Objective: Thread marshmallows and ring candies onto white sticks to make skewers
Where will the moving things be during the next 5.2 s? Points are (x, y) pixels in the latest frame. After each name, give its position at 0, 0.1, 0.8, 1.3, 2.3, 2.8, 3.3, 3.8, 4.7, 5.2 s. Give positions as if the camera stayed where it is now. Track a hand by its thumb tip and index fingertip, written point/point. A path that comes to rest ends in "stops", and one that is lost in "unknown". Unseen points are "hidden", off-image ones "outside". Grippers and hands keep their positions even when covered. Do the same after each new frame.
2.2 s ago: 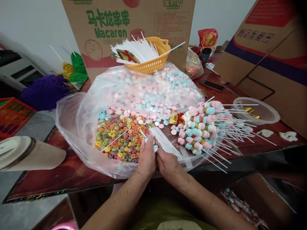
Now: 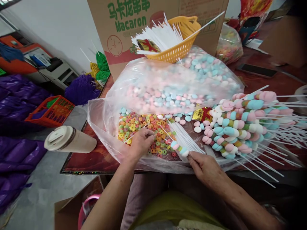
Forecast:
marshmallow and ring candy skewer: (179, 148) (177, 147) (182, 144) (198, 118) (174, 118) (174, 134) (176, 149) (175, 149) (173, 146) (175, 143)
white marshmallow: hidden hidden hidden (174, 117) (164, 132) (156, 133) (155, 133) (157, 135) (160, 137) (164, 131)
left hand: (156, 136)/(157, 138) (155, 135)/(154, 137) (178, 133)/(175, 134) (177, 118)/(176, 118) (164, 137)/(163, 131) (157, 135)/(153, 129) (156, 137)/(153, 129) (156, 138)/(155, 131) (160, 143)/(159, 136) (165, 121)/(168, 127)
right hand: (188, 156)/(192, 166) (185, 156)/(189, 166) (188, 153)/(192, 164) (195, 128)/(194, 134) (168, 130)/(169, 133) (179, 146)/(180, 157) (186, 162)/(189, 172) (187, 163)/(189, 172) (184, 166)/(179, 158) (183, 159)/(178, 163)

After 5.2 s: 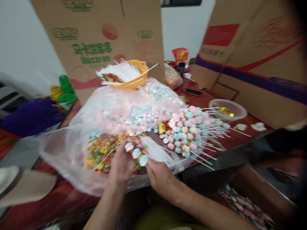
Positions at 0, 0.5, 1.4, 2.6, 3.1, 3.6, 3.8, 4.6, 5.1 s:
marshmallow and ring candy skewer: (139, 155) (140, 156) (168, 118) stops
marshmallow and ring candy skewer: hidden hidden hidden hidden hidden (145, 136) (139, 136) (142, 141) (138, 143)
thin white stick: (106, 157) (106, 157) (106, 157) (111, 142) (134, 166) stops
pink marshmallow: hidden hidden hidden hidden hidden hidden (135, 144) (125, 153) (129, 155)
left hand: (129, 139)/(133, 143) (127, 144)/(132, 143) (142, 157)/(142, 157) (116, 146)/(117, 144) (140, 147)/(141, 148) (129, 150)/(127, 147) (130, 148)/(128, 145) (129, 155)/(126, 150) (132, 157)/(130, 153)
right hand: (148, 168)/(146, 174) (152, 164)/(153, 170) unknown

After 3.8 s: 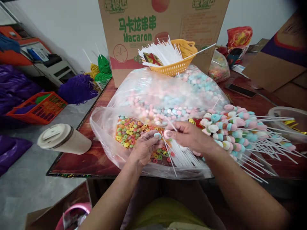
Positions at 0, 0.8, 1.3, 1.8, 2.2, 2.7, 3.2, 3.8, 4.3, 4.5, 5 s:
marshmallow and ring candy skewer: (174, 128) (175, 133) (170, 135) (162, 142) (165, 145) (166, 146) (164, 144) (168, 146) (159, 152) (157, 160) (170, 154)
blue marshmallow: (157, 136) hidden hidden hidden hidden hidden (159, 143) (167, 146) (158, 152) (155, 160) (168, 153)
pink marshmallow: (167, 134) (155, 140) (158, 144) (151, 139) (153, 138) (154, 138) (162, 142) (169, 145) (161, 152) (159, 159) (172, 154)
left hand: (160, 137)/(158, 133) (159, 144)/(155, 137) (162, 147)/(159, 142) (156, 143)/(151, 136) (155, 143)/(151, 136) (155, 141)/(154, 136) (159, 148)/(158, 141) (157, 150)/(158, 142) (148, 145)/(146, 146) (154, 155)/(152, 153) (155, 145)/(153, 147)
right hand: (168, 132)/(169, 136) (173, 129)/(172, 126) (167, 129)/(166, 128) (165, 152)/(157, 141) (170, 152)/(162, 142) (173, 155)/(164, 143) (169, 155)/(165, 146) (174, 151)/(173, 154) (168, 159)/(167, 163) (166, 165)/(163, 169) (174, 158)/(175, 165)

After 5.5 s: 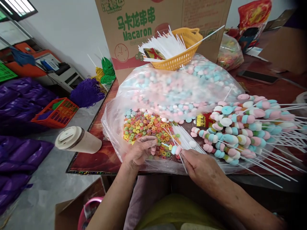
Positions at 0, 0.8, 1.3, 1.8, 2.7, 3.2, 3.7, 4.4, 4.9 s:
marshmallow and ring candy skewer: (176, 150) (180, 132) (165, 136) (161, 136) (171, 151) (169, 150) (166, 150) (154, 148) (161, 147)
blue marshmallow: (174, 150) (179, 133) (165, 138) (160, 137) (170, 151) (168, 150) (166, 150) (153, 149) (163, 148)
pink marshmallow: (178, 151) hidden hidden hidden (174, 151) (172, 151) (168, 150) (156, 151) hidden
pale pink marshmallow: hidden hidden hidden (164, 141) (155, 140) (159, 141) (159, 142) (150, 143) hidden
left hand: (159, 144)/(158, 141) (165, 121)/(164, 120) (164, 141)/(164, 139) (164, 142)/(162, 135) (159, 144)/(154, 136) (160, 147)/(158, 139) (157, 147)/(157, 139) (150, 133)/(153, 138) (155, 137)/(158, 138)
right hand: (184, 159)/(182, 163) (184, 140)/(185, 149) (170, 144)/(170, 148) (165, 145)/(168, 146) (181, 160)/(179, 165) (181, 161)/(177, 158) (178, 161)/(175, 162) (165, 161)/(162, 166) (171, 154)/(168, 157)

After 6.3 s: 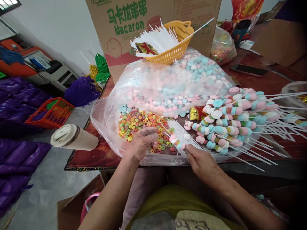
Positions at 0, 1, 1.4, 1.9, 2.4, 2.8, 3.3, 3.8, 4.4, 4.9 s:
marshmallow and ring candy skewer: (178, 142) (187, 144) (178, 149) (182, 149) (189, 143) (178, 152) (177, 148) (178, 147) (174, 145) (170, 107)
blue marshmallow: (180, 145) (190, 146) (180, 152) (185, 152) (191, 146) (181, 155) (179, 151) (180, 151) (175, 148) (173, 137)
pink marshmallow: (183, 146) (193, 147) (184, 154) (189, 154) (194, 148) (185, 156) (183, 153) (184, 153) hidden hidden
pale pink marshmallow: (173, 139) (183, 140) (173, 146) (177, 145) (185, 139) (174, 148) (173, 145) (173, 144) hidden hidden
left hand: (160, 136)/(157, 131) (169, 141)/(171, 140) (166, 141)/(166, 140) (164, 141)/(161, 139) (163, 145)/(166, 139) (163, 142)/(161, 139) (164, 138)/(162, 136) (164, 139)/(161, 137) (173, 134)/(172, 136) (164, 114)/(167, 114)
right hand: (185, 153)/(185, 159) (196, 152)/(198, 160) (190, 160)/(192, 167) (192, 159)/(194, 167) (192, 155)/(194, 163) (188, 161)/(189, 168) (188, 159)/(187, 165) (188, 158)/(189, 165) (178, 153)/(176, 158) (170, 113)/(169, 114)

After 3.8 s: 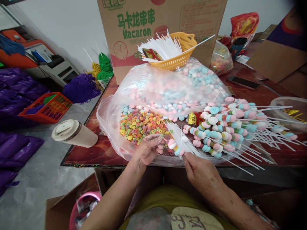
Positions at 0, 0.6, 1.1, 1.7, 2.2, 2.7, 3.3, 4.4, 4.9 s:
marshmallow and ring candy skewer: (176, 148) (172, 145) (170, 110) (171, 118) (170, 139) (169, 145) (162, 147) (171, 136) hidden
blue marshmallow: (178, 151) (173, 149) (172, 137) (171, 122) (172, 143) (171, 148) (163, 150) hidden hidden
pink marshmallow: (181, 153) hidden hidden hidden (175, 145) (174, 149) (165, 152) hidden hidden
pink marshmallow: hidden hidden hidden (166, 127) (152, 130) (155, 132) (157, 137) (163, 130) hidden
left hand: (164, 139)/(161, 137) (173, 135)/(171, 137) (164, 116)/(167, 116) (169, 132)/(173, 125) (155, 132)/(153, 127) (155, 137)/(156, 130) (156, 142)/(160, 135) (155, 124)/(158, 123) (172, 148)/(173, 148)
right hand: (184, 159)/(185, 165) (176, 153)/(174, 158) (170, 116)/(169, 116) (168, 128)/(167, 129) (174, 148)/(178, 158) (176, 155)/(176, 160) (169, 156)/(166, 158) (186, 146)/(186, 151) (189, 138)/(185, 139)

